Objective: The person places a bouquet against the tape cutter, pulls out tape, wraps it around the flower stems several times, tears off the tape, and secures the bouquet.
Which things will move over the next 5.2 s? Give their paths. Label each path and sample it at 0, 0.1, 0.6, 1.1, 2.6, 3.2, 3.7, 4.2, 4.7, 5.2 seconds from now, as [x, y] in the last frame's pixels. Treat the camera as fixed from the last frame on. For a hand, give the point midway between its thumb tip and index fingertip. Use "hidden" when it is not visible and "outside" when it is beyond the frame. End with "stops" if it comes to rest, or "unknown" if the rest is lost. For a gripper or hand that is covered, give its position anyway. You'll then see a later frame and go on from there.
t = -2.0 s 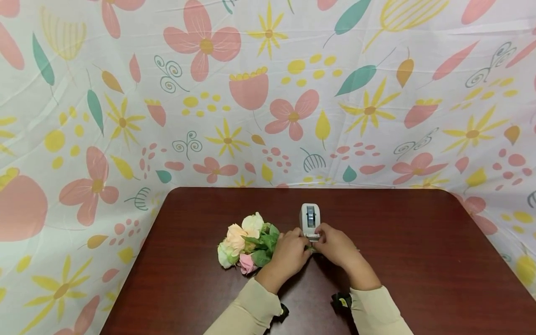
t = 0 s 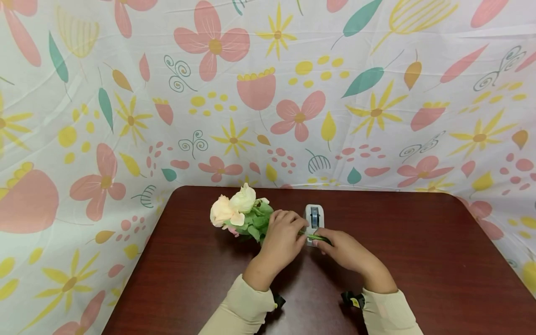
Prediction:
bouquet of pastel roses: [251, 218] [252, 213] [269, 181] [268, 174] [254, 183] [250, 185] [248, 187] [248, 188] [255, 184] [264, 180]
left hand: [317, 231] [319, 228] [317, 222] [316, 217] [307, 218] stops
right hand: [323, 243] [323, 242] [325, 229] [318, 228] [310, 225] [308, 227] [307, 229] [307, 229] [304, 233] [307, 224]

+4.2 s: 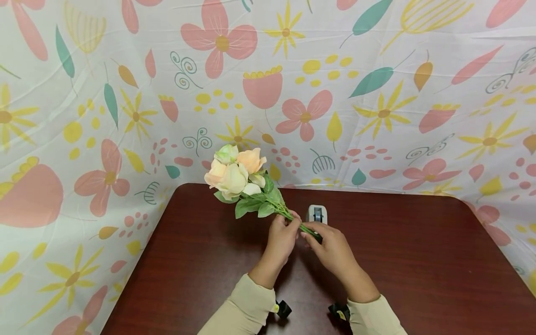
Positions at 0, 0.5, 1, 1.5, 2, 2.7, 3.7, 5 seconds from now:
bouquet of pastel roses: [252, 187] [259, 183] [268, 180] [295, 180] [285, 188] [270, 190] [270, 211] [269, 219]
left hand: [309, 221] [309, 220] [309, 222] [318, 230] [322, 222] [314, 223] [304, 237] [295, 241]
right hand: [310, 230] [308, 234] [311, 225] [319, 214] [318, 217] [311, 234] [310, 257] [307, 262]

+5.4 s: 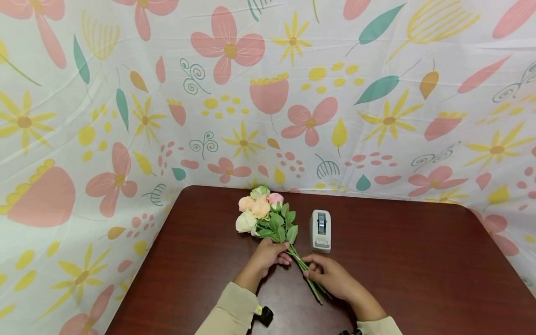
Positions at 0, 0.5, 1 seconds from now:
left hand: [299, 245] [297, 245] [292, 259]

